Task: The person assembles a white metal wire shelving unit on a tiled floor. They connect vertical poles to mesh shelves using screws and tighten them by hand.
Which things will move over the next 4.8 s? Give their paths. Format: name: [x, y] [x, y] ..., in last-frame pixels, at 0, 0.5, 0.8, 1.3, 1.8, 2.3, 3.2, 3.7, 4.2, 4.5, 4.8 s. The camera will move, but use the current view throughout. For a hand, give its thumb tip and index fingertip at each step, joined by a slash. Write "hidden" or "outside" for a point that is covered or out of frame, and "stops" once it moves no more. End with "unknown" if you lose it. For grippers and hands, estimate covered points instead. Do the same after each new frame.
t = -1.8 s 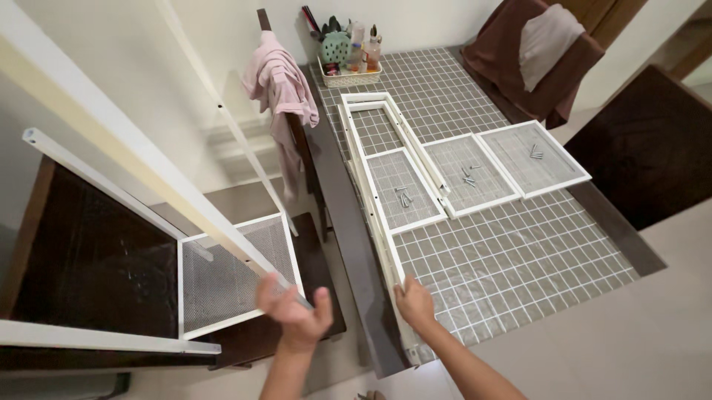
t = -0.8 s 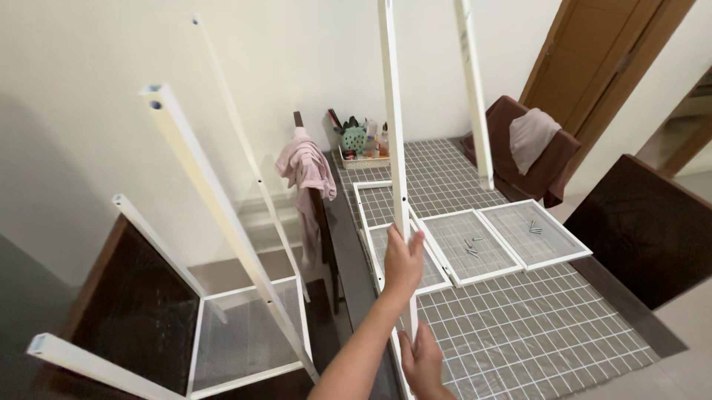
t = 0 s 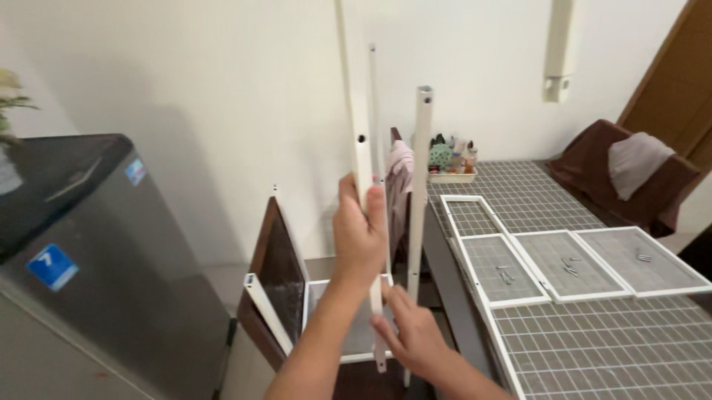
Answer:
white U-shaped metal tube frame: [359, 128] [216, 103] [202, 89] [222, 91] [225, 99] [224, 100] [223, 105] [224, 105] [228, 106] [225, 108] [226, 114]
left hand: [377, 186]/[376, 183] [244, 157]/[253, 155] [229, 144]/[240, 143] [242, 142]/[255, 142] [246, 147]/[258, 146] [246, 146]/[257, 146] [244, 150]/[257, 149] [244, 152]/[257, 150] [246, 153]/[259, 153] stops
right hand: [378, 316]/[382, 275] [492, 73]/[486, 52] [447, 60]/[440, 54] [437, 72]/[437, 70] [435, 81]/[434, 69] [432, 76]/[432, 76] [434, 51]/[426, 75] [439, 57]/[430, 76] outside/[436, 31] outside/[440, 25] outside/[436, 30]

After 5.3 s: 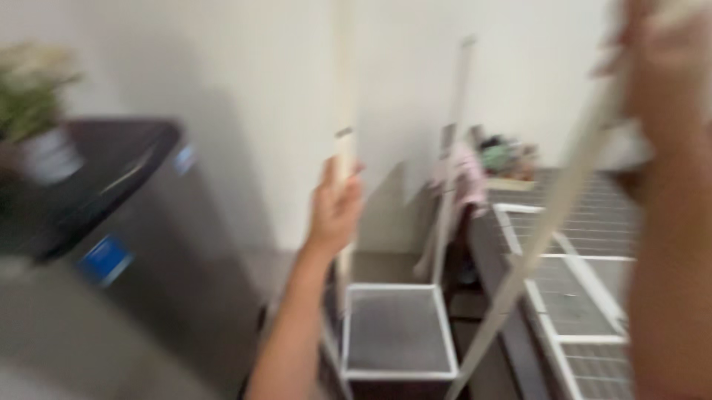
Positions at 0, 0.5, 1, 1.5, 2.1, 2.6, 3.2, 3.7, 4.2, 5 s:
white U-shaped metal tube frame: [345, 128] [318, 122] [325, 126] [360, 141] [379, 135] [386, 131] [393, 132] [392, 130] [388, 121] [381, 119]
partly assembled white rack with poles and mesh shelf: [395, 331] [358, 332] [358, 332] [347, 330] [356, 326] [350, 329] [353, 331] [356, 331] [357, 328] [354, 311]
left hand: [356, 175]/[358, 165] [325, 168]/[335, 156] [306, 198]/[318, 171] [317, 296]/[317, 284] [335, 293]/[335, 283] [338, 293]/[337, 282] [340, 294]/[338, 279] [346, 295]/[344, 285] [350, 293]/[348, 286] [376, 187]/[370, 173]
right hand: [613, 19]/[601, 44] [449, 198]/[477, 164] [315, 255]/[321, 244] [326, 232]/[332, 233] [342, 223]/[346, 225] [347, 217]/[349, 221] [350, 215]/[351, 219] [350, 214]/[351, 217] [346, 220]/[350, 221] [371, 259]/[382, 234]

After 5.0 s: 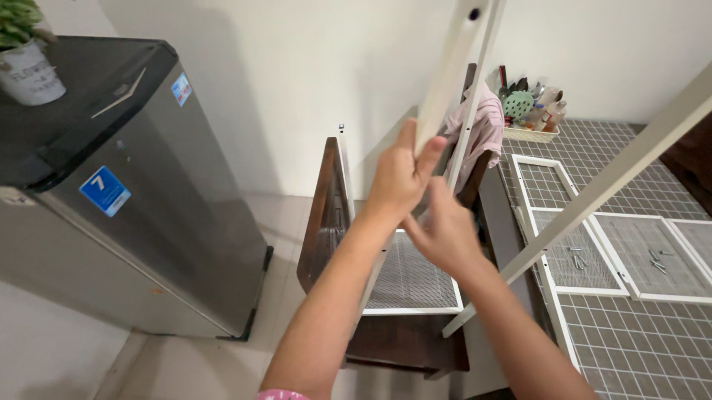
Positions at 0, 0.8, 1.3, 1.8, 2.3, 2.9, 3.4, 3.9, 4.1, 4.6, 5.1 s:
white U-shaped metal tube frame: [459, 50] [425, 38] [403, 64] [400, 73] [409, 86] [416, 98] [416, 85] [456, 63] [456, 63] [456, 63] hidden
left hand: [439, 137]/[425, 119] [413, 138]/[402, 144] [396, 138]/[387, 141] [397, 149]/[384, 157] [405, 149]/[393, 156] [411, 169]/[398, 174] [410, 175]/[393, 167] [431, 197]/[372, 142] [496, 255]/[461, 204] [582, 299]/[561, 288] [542, 309]/[528, 312]
right hand: [412, 215]/[426, 190] [584, 179]/[578, 180] [574, 178]/[571, 178] [581, 183]/[581, 181] [587, 185]/[583, 184] [588, 184]/[587, 181] [583, 188]/[597, 173] [651, 203]/[642, 178] [675, 198]/[667, 184] [621, 288]/[624, 290] [578, 293]/[573, 293]

